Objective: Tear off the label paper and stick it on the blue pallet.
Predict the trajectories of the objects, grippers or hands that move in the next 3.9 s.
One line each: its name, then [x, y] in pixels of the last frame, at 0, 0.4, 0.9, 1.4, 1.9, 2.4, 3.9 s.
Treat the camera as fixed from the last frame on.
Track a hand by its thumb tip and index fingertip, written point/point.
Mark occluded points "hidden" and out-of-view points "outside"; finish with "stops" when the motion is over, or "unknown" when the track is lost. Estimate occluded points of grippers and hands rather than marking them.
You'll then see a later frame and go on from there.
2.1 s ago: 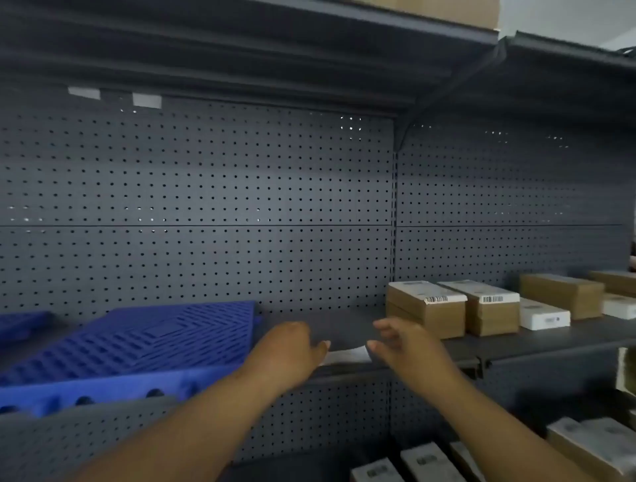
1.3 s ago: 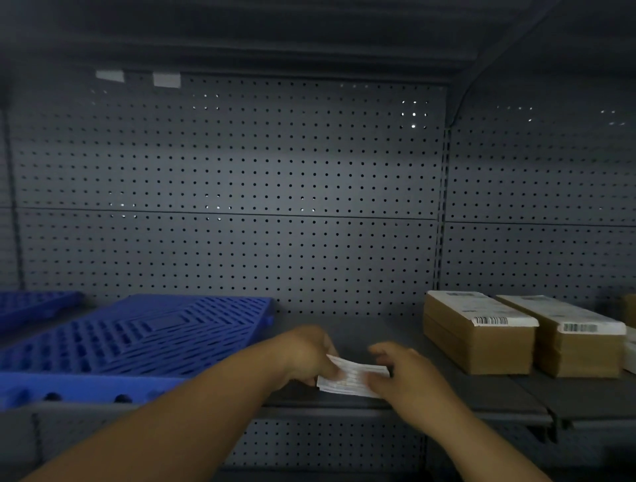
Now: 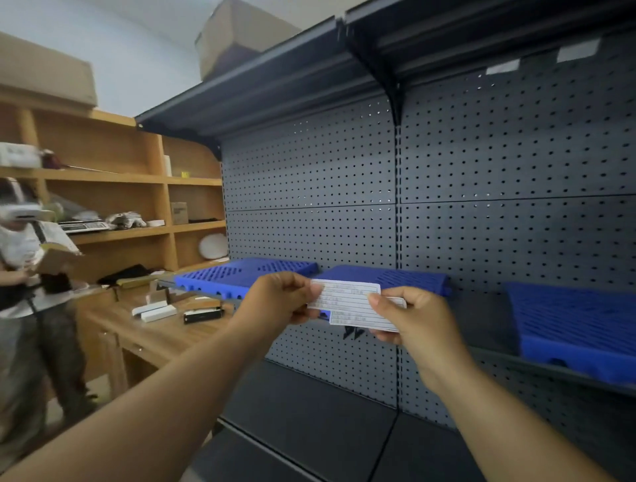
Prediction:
white paper label: [340, 294] [283, 265] [249, 275] [247, 285] stops
white paper label: hidden hidden hidden hidden hidden [341, 280] [393, 295]
white paper label: [366, 316] [302, 271] [277, 264] [257, 272] [296, 275] [390, 282] outside
left hand: [320, 285]/[318, 293] [257, 256]/[256, 262] [224, 264]/[221, 268] [230, 267]/[228, 265] [303, 270]/[301, 276] [352, 280]/[352, 285] outside
right hand: [369, 293]/[370, 298] [308, 259]/[306, 263] [286, 256]/[283, 258] [267, 264]/[266, 267] [305, 267]/[303, 268] [406, 277]/[403, 278] outside

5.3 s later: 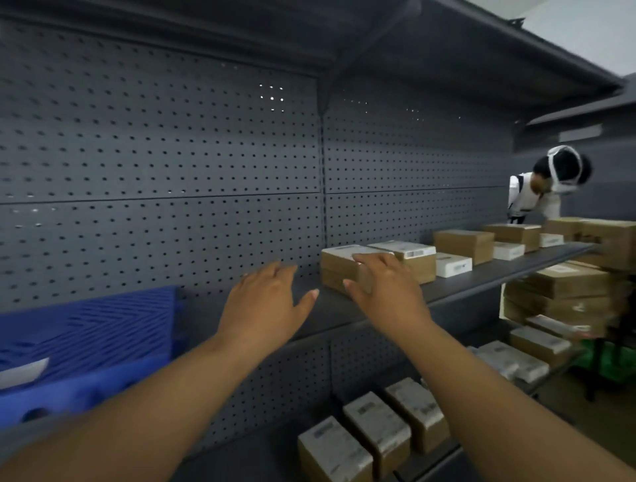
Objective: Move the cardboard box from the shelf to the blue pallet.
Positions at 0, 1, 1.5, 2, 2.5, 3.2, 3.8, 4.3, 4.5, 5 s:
brown cardboard box with barcode label: [346, 266] [350, 268] [339, 262] [173, 270] hidden hidden hidden hidden hidden hidden
brown cardboard box with barcode label: [409, 260] [386, 267] [380, 258] [264, 260] outside hidden hidden hidden outside outside
left hand: [319, 284]/[295, 254] [395, 255]/[373, 246] [373, 246]/[363, 236] [226, 243]/[212, 223] unknown
right hand: [344, 276]/[353, 249] [397, 259]/[392, 244] [392, 252]/[388, 235] [269, 256]/[266, 227] unknown

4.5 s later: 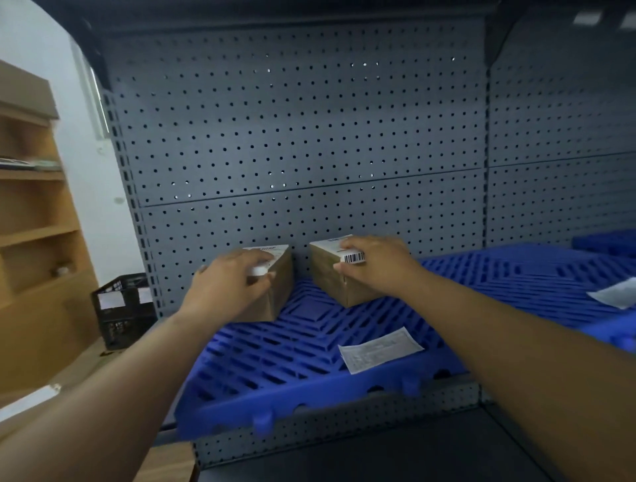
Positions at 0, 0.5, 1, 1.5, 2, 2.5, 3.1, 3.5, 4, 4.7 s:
left hand: [273, 271]/[273, 255] [324, 250]/[307, 222] outside outside outside outside outside outside outside outside
right hand: [334, 263]/[337, 242] [366, 251]/[363, 214] outside outside outside outside outside outside outside outside

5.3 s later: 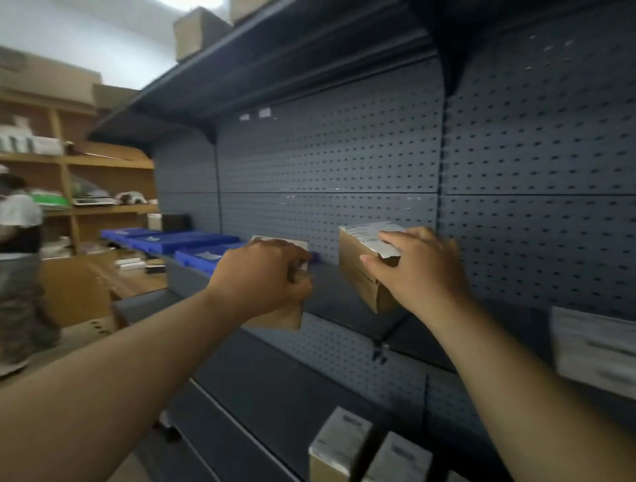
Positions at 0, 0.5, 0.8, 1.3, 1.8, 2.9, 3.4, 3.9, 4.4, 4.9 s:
brown cardboard box with white label: [276, 285] [78, 272] [47, 256] [69, 223] [82, 214] [133, 200] [132, 202] [131, 202] [128, 200] hidden
long brown cardboard box with white label: [374, 264] [158, 253] [119, 244] [120, 221] [126, 214] [154, 202] [151, 205] [148, 204] [140, 208] hidden
left hand: [309, 272]/[312, 255] [99, 254]/[108, 244] [71, 241]/[76, 232] [82, 213]/[86, 205] [90, 207]/[99, 202] [144, 192]/[149, 189] [143, 197]/[149, 196] [141, 195]/[150, 193] [135, 190]/[144, 182] [119, 204]/[139, 193]
right hand: [359, 249]/[377, 222] [140, 241]/[164, 224] [104, 233]/[126, 221] [108, 212]/[125, 205] [116, 206]/[134, 201] [149, 193]/[163, 190] [146, 196]/[162, 194] [144, 196]/[158, 193] [137, 196]/[146, 187] [109, 216]/[115, 199]

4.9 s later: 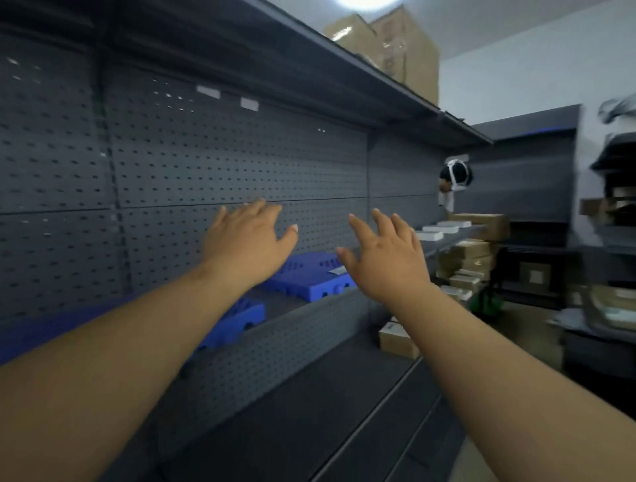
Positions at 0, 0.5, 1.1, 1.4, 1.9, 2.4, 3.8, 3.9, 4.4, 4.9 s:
flat white box: [443, 229] [443, 229] [443, 229] [443, 229] [443, 229] [443, 229] [431, 218] [431, 217] [449, 234] [446, 271]
flat white box: [456, 224] [456, 224] [456, 224] [456, 224] [456, 224] [456, 224] [443, 211] [442, 210] [445, 220] [428, 242]
left hand: [297, 223]/[280, 199] [461, 241]/[442, 225] [475, 226]/[462, 219] [473, 222]/[460, 217] [475, 220]/[462, 214] [465, 220]/[451, 215] [448, 213]/[435, 210] [449, 213]/[436, 211] [466, 226]/[454, 223] [465, 252]/[447, 250]
right hand: [338, 242]/[352, 207] [497, 254]/[505, 231] [509, 234]/[516, 220] [504, 227]/[506, 214] [490, 219]/[489, 210] [472, 217]/[471, 209] [448, 212]/[438, 208] [448, 211]/[435, 207] [453, 221]/[435, 213] [440, 244]/[412, 235]

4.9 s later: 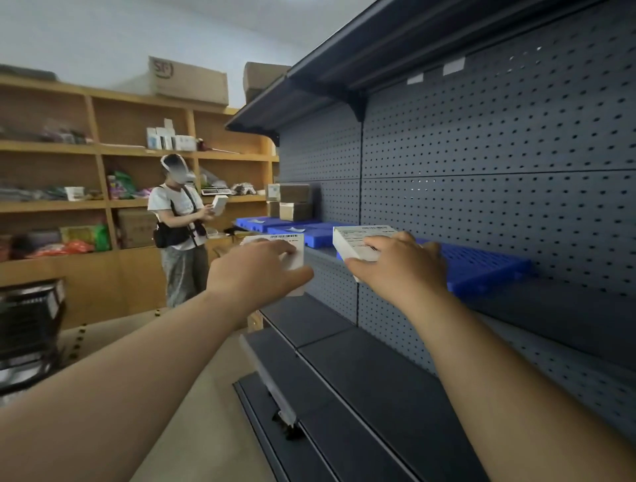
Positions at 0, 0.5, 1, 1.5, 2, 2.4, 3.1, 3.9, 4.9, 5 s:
flat white box: [280, 256] [265, 209] [310, 208] [338, 227] [344, 227] [344, 227] hidden hidden hidden hidden
flat white box: [365, 246] [308, 207] [329, 209] [344, 222] [349, 225] [349, 225] hidden hidden hidden hidden
left hand: [314, 264]/[302, 245] [274, 210]/[273, 201] [300, 205]/[305, 198] [316, 219]/[327, 214] [317, 209]/[330, 204] [353, 205]/[371, 192] outside unknown
right hand: [349, 252]/[365, 231] [299, 208]/[315, 199] [317, 210]/[334, 203] [327, 223]/[348, 218] [329, 213]/[353, 208] [356, 215]/[383, 195] unknown

